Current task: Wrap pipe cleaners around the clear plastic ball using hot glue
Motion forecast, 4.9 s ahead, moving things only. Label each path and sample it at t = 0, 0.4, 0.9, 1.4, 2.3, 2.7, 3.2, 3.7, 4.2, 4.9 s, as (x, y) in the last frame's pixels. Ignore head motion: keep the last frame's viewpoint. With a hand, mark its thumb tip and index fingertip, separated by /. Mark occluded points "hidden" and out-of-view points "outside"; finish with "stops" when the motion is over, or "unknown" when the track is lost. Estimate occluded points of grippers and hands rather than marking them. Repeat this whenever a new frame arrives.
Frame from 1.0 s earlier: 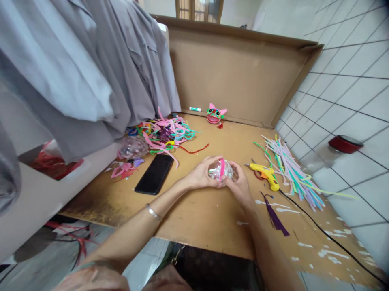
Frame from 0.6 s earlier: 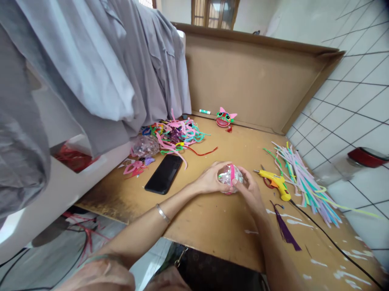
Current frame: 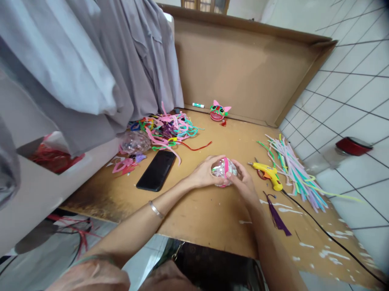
left hand: (226, 183)/(225, 157) (227, 183)/(225, 157) (230, 185)/(226, 157) (228, 184)/(225, 157) (229, 185)/(221, 149) (229, 185)/(225, 156) stops

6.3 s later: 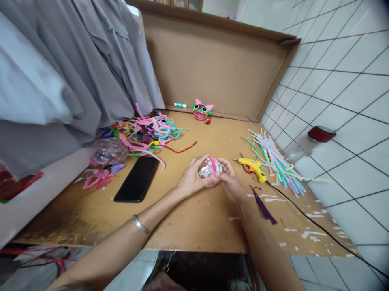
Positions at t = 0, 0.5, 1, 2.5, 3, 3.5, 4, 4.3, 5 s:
light pink pipe cleaner: hidden hidden hidden hidden hidden hidden (230, 200) (217, 206) (218, 213)
left hand: (216, 180)/(209, 156) (217, 180)/(208, 156) (213, 181)/(199, 147) (211, 178)/(211, 160) (212, 180)/(210, 159) (211, 178)/(209, 157) (209, 173)/(204, 154) (208, 172)/(203, 153) (205, 169)/(199, 149)
right hand: (216, 174)/(219, 161) (217, 172)/(220, 160) (214, 179)/(222, 155) (239, 151)/(239, 147) (264, 161)/(269, 159) (266, 150)/(266, 148) (229, 205)/(224, 205) (235, 200)/(225, 194) (226, 190)/(218, 192)

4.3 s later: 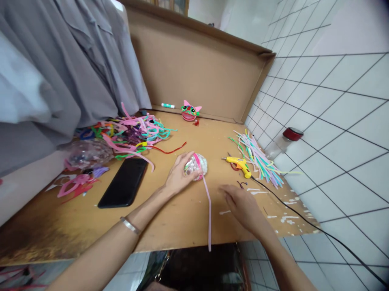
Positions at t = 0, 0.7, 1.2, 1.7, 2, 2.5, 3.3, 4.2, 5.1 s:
light pink pipe cleaner: (209, 202) (210, 209) (212, 212) (226, 207) (200, 204) (224, 213) (212, 203) (206, 187) (206, 187)
yellow hot glue gun: (240, 164) (240, 164) (240, 164) (240, 164) (240, 164) (240, 164) (240, 164) (241, 153) (223, 157)
right hand: (225, 195)/(216, 191) (216, 187)/(209, 190) (212, 175)/(212, 174) (216, 169)/(211, 166) (211, 166)/(212, 163) (208, 174)/(201, 168) (209, 171)/(203, 163) (235, 158)/(243, 158) (224, 163)/(228, 161)

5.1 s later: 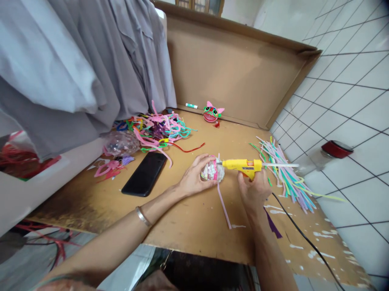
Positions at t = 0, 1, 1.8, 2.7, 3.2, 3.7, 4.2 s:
yellow hot glue gun: (244, 166) (244, 166) (243, 166) (245, 166) (246, 165) (266, 167) (263, 171)
right hand: (243, 171)/(248, 170) (245, 172)/(247, 173) (245, 173)/(248, 171) (246, 173)/(248, 171) (245, 171)/(249, 173) (260, 169)/(266, 173) (264, 173)/(275, 171)

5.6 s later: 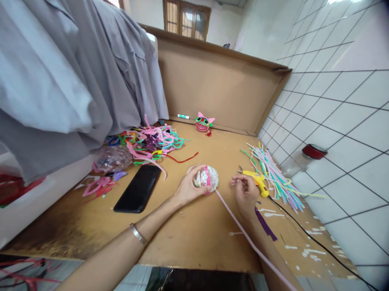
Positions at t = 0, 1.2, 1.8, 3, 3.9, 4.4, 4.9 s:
light pink pipe cleaner: (250, 242) (259, 211) (266, 227) (232, 228) (228, 230) (228, 231) (228, 233)
right hand: (238, 179)/(236, 180) (236, 201)/(234, 201) (232, 197)/(229, 192) (220, 196)/(213, 186) (217, 197)/(210, 187) stops

